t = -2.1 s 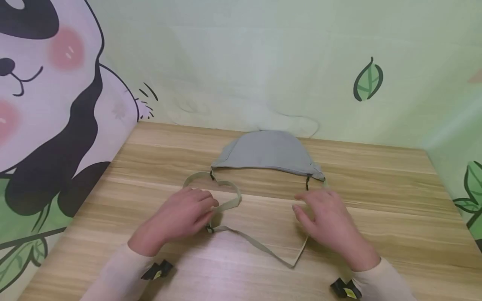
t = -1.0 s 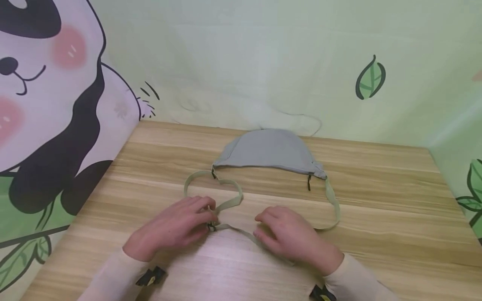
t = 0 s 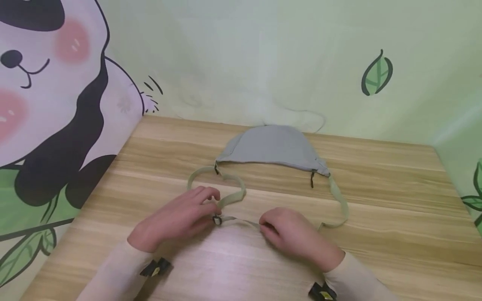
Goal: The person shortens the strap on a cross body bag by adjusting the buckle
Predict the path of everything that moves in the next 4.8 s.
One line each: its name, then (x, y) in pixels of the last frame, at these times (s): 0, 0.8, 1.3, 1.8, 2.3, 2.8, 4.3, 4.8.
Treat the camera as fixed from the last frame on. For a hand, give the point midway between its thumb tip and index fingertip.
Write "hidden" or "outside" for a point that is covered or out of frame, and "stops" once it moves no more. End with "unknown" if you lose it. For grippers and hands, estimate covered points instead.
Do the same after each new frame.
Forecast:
left hand: (216, 212) (231, 203) (243, 199) (250, 188) (259, 181) (260, 180) (255, 183) (259, 187)
right hand: (257, 222) (273, 209) (285, 200) (279, 197) (264, 189) (268, 182) (281, 190) (279, 190)

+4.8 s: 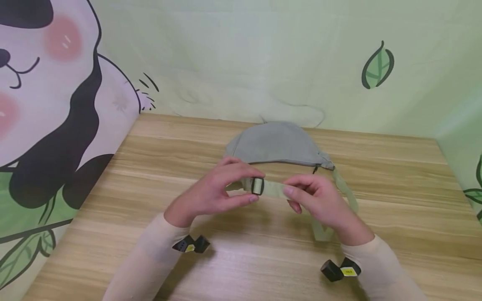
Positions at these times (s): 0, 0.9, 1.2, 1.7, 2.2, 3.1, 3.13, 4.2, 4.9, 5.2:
left hand: (257, 186) (262, 195) (262, 195) (259, 192) (260, 198) stops
right hand: (278, 188) (272, 195) (269, 193) (271, 200) (268, 201) (266, 200) (266, 200) (265, 200) (276, 203) (275, 204)

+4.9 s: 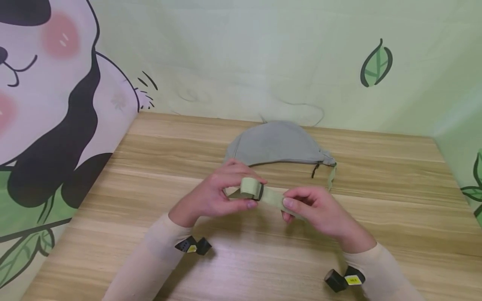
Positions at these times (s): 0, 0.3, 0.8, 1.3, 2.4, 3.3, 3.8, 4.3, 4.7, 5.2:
right hand: (277, 201) (276, 202) (279, 199) (271, 195) (282, 197) (276, 191) (271, 190) (265, 191) (268, 191) (272, 192)

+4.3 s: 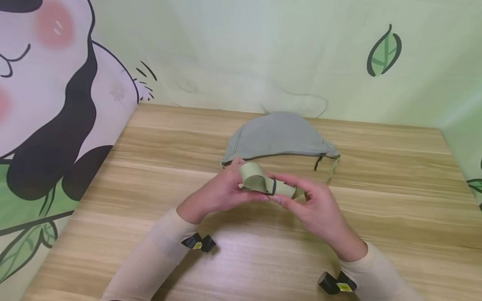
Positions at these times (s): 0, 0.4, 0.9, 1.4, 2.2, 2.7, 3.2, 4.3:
left hand: (264, 191) (266, 191) (262, 185) (253, 183) (242, 184) (250, 189) (235, 187) (207, 182)
right hand: (268, 185) (270, 185) (274, 186) (276, 189) (278, 188) (278, 189) (284, 191) (287, 191)

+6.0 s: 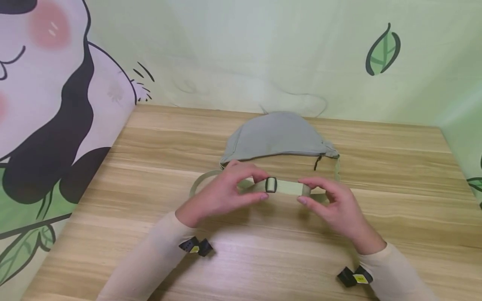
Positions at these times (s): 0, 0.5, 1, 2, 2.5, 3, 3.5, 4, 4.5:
left hand: (265, 188) (266, 188) (267, 190) (267, 189) (268, 192) (270, 197) (264, 193) (269, 198) (265, 195)
right hand: (293, 189) (286, 192) (288, 191) (286, 189) (285, 190) (276, 193) (284, 192) (277, 193) (276, 192)

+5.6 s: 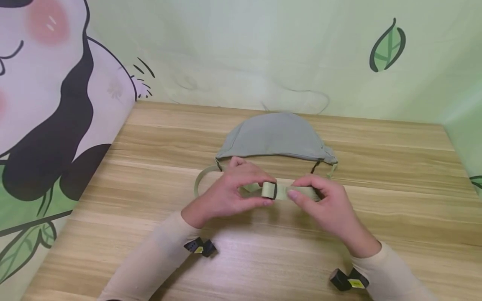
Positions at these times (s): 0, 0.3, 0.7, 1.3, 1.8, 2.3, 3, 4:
gray cross body bag with green strap: (276, 137) (275, 138) (274, 139) (274, 139) (274, 139) (272, 141) (270, 142) (266, 146)

